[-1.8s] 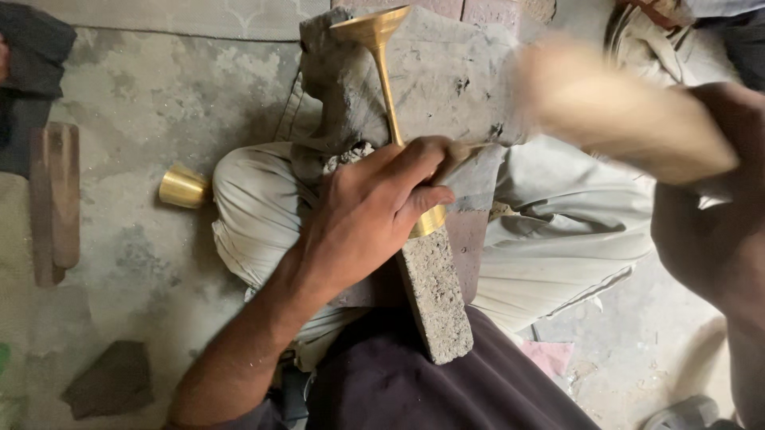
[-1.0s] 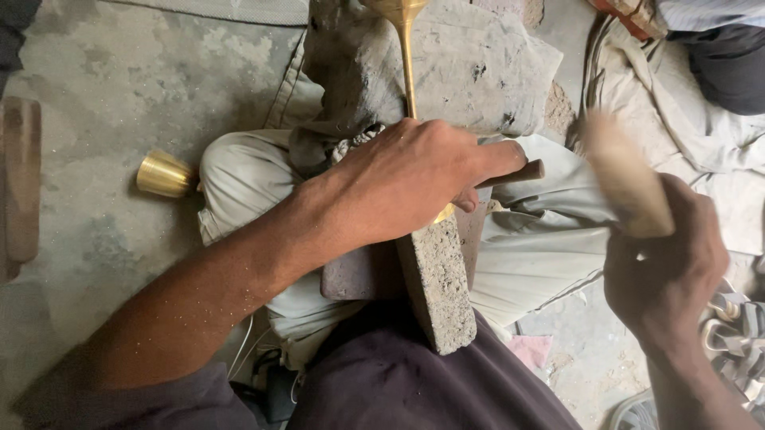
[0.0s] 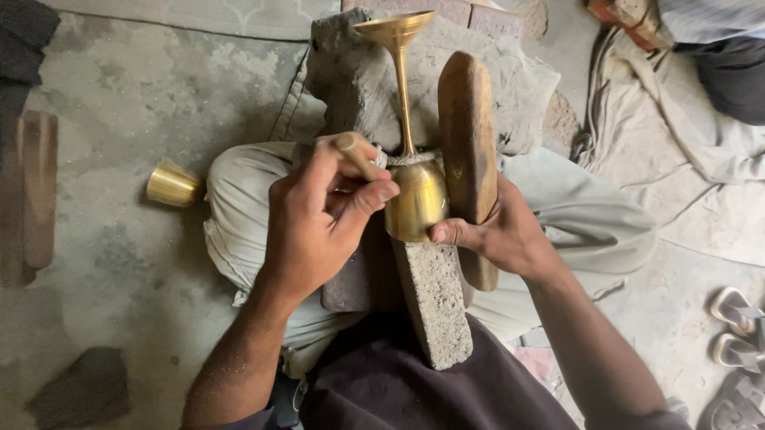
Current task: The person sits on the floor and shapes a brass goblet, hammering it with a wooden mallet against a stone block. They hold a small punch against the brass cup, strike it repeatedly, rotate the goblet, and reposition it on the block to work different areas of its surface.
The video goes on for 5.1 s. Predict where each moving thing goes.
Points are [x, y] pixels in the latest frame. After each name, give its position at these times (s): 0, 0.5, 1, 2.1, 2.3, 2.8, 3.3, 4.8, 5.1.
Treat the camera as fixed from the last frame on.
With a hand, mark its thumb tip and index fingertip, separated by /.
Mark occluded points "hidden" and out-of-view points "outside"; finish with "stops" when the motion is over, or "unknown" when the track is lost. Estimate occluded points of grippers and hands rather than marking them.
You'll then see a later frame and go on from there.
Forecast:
wooden bat-shaped mallet: [470, 170] [605, 193] [634, 195] [663, 208] [618, 215] [498, 175] [480, 163] [664, 99] outside
small metal punch: [362, 164] [515, 168] [525, 182] [478, 212] [448, 213] [323, 200] [374, 212] [367, 136] [365, 136]
left hand: [391, 185]/[374, 156] [488, 184]/[509, 150] [498, 186]/[512, 173] [452, 226]/[492, 182] [454, 235]/[470, 191] [349, 202]/[323, 187] [398, 227]/[380, 208] [388, 156]/[376, 128] [388, 155]/[374, 137]
right hand: [433, 238]/[445, 168] [562, 238]/[585, 198] [583, 226]/[611, 193] [636, 216]/[663, 175] [644, 219]/[655, 166] [469, 238]/[502, 192] [448, 228]/[456, 168] [597, 181]/[639, 137] [568, 53]/outside

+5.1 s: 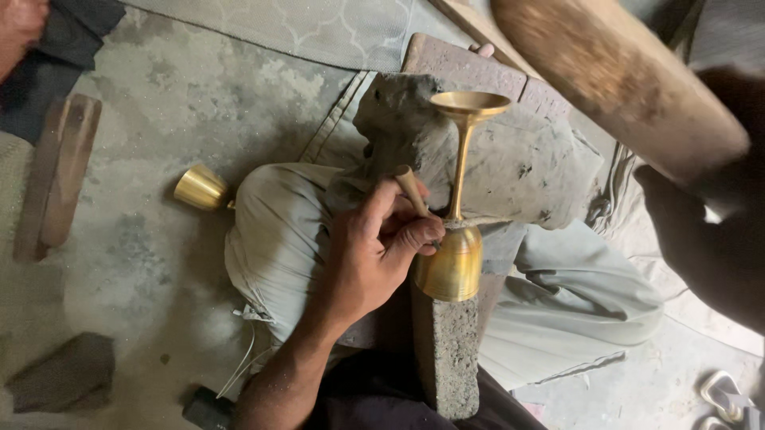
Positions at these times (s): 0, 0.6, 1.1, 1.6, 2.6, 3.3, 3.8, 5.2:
wooden bat-shaped mallet: [657, 102] [560, 126] [526, 253] [515, 245] [718, 148] [435, 130] [470, 98] [523, 127]
small metal punch: [417, 201] [413, 214] [400, 255] [395, 254] [395, 215] [396, 224] [397, 219] [413, 229]
left hand: [438, 225]/[424, 202] [436, 230]/[422, 208] [417, 269]/[405, 251] [415, 274]/[404, 253] [415, 224]/[397, 199] [417, 230]/[400, 210] [418, 227]/[403, 211] [433, 238]/[417, 223]
right hand: [630, 171]/[658, 118] [611, 209]/[617, 127] [470, 303]/[494, 258] [475, 304]/[497, 233] [616, 221]/[647, 173] [544, 87]/[492, 32] [574, 66]/[515, 18] [593, 82]/[540, 58]

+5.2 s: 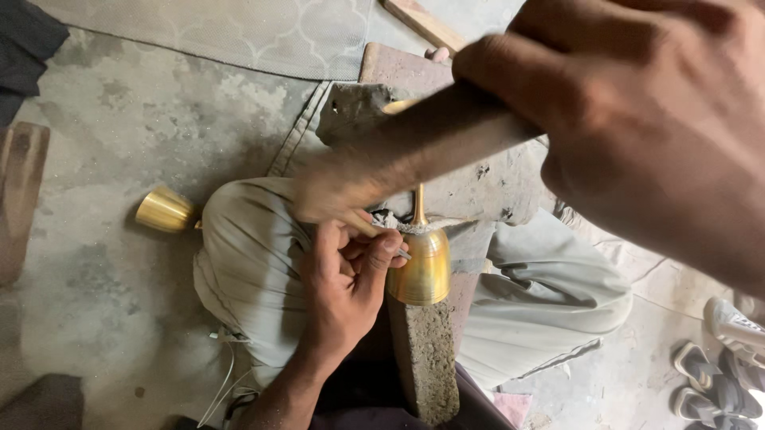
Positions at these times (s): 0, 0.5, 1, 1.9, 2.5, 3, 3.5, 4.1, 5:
wooden bat-shaped mallet: [460, 125] [497, 121] [502, 142] [517, 188] [497, 262] [549, 317] [490, 242] [486, 250] [592, 186]
small metal punch: [372, 232] [384, 222] [387, 236] [391, 252] hidden hidden [364, 280] [359, 258] [368, 252]
left hand: [391, 239]/[376, 226] [406, 233]/[389, 220] [410, 249]/[395, 236] [415, 267]/[398, 258] [410, 291]/[384, 287] [406, 287]/[408, 260] [394, 292]/[376, 283] [380, 269]/[369, 254] [388, 264]/[375, 243]
right hand: [518, 81]/[469, 59] [552, 75]/[518, 57] [562, 101]/[517, 78] [572, 152]/[536, 113] [565, 237]/[536, 172] [610, 270]/[575, 206] [454, 299]/[476, 241] [433, 312]/[472, 246] [600, 219]/[623, 155]

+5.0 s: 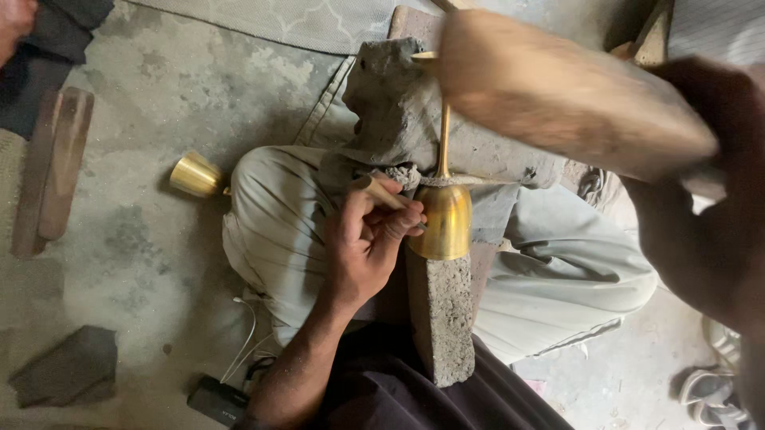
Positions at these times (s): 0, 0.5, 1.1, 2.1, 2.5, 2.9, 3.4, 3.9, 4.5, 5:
wooden bat-shaped mallet: [622, 119] [431, 100] [450, 136] [509, 196] [558, 211] [636, 214] [519, 223] [489, 212] [611, 224] [614, 157]
small metal punch: [392, 201] [392, 209] [394, 217] hidden hidden hidden [394, 226] [396, 223] [497, 158] [503, 164]
left hand: [411, 213]/[399, 193] [413, 218]/[398, 204] [412, 223]/[398, 213] [427, 256]/[413, 247] [427, 259]/[419, 247] [449, 254]/[432, 246] [416, 238]/[399, 223] [412, 234]/[401, 214] [509, 183]/[498, 141] [504, 193]/[497, 149]
right hand: [628, 156]/[655, 82] [488, 120]/[515, 71] [482, 84]/[508, 58] [567, 180]/[526, 118] [618, 183]/[596, 125] [704, 198]/[695, 142] [493, 268]/[507, 210] [447, 273]/[486, 215] [566, 252]/[593, 225] [604, 190]/[627, 153]

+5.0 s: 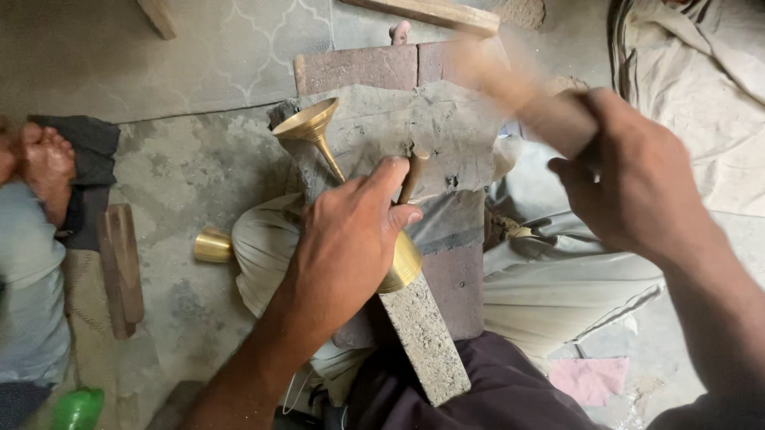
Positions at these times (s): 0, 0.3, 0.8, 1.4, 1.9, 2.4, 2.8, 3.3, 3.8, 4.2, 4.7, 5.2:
wooden bat-shaped mallet: [559, 119] [544, 132] [551, 151] [618, 156] [614, 209] [617, 241] [635, 210] [649, 137] [606, 191] [588, 223] [595, 242] [631, 230]
small metal punch: [409, 182] [406, 188] [413, 201] [436, 212] [449, 222] [460, 243] [342, 222] [369, 228] [408, 227] [432, 240] [417, 259] [399, 266]
left hand: [419, 211]/[398, 168] [417, 215]/[395, 173] [423, 228]/[406, 184] [428, 236]/[432, 195] [421, 238]/[440, 215] [417, 249]/[441, 232] [367, 241]/[342, 212] [388, 252]/[369, 213] [407, 257]/[411, 214] [405, 243]/[431, 223] [403, 252]/[417, 244] [395, 254]/[384, 257]
right hand: [561, 159]/[572, 110] [569, 149]/[563, 100] [571, 171]/[573, 117] [567, 215]/[592, 170] [565, 247]/[602, 212] [568, 256]/[606, 231] [586, 250]/[634, 218] [574, 206]/[644, 143] [601, 206]/[625, 164] [605, 233]/[624, 192] [586, 237]/[611, 210] [609, 230]/[628, 212]

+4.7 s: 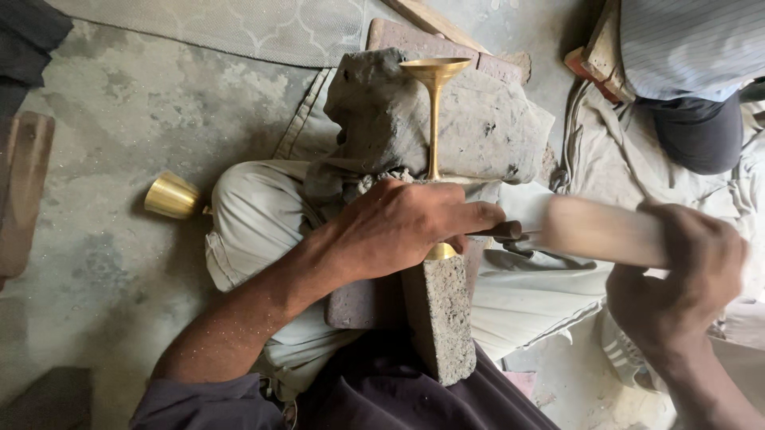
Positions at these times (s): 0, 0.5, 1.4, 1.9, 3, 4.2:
wooden bat-shaped mallet: [639, 236] [665, 231] [586, 225] [495, 188] [632, 135] [492, 44]
small metal punch: [490, 231] [477, 233] [430, 227] [334, 223] [378, 180] [397, 170]
left hand: [469, 225]/[500, 215] [457, 226]/[483, 217] [430, 238]/[439, 217] [361, 229]/[346, 221] [396, 188]/[378, 169] [423, 183]/[405, 179]
right hand: [624, 235]/[667, 211] [641, 233]/[670, 216] [622, 245]/[613, 219] [448, 245]/[487, 190] [573, 216]/[590, 168] outside

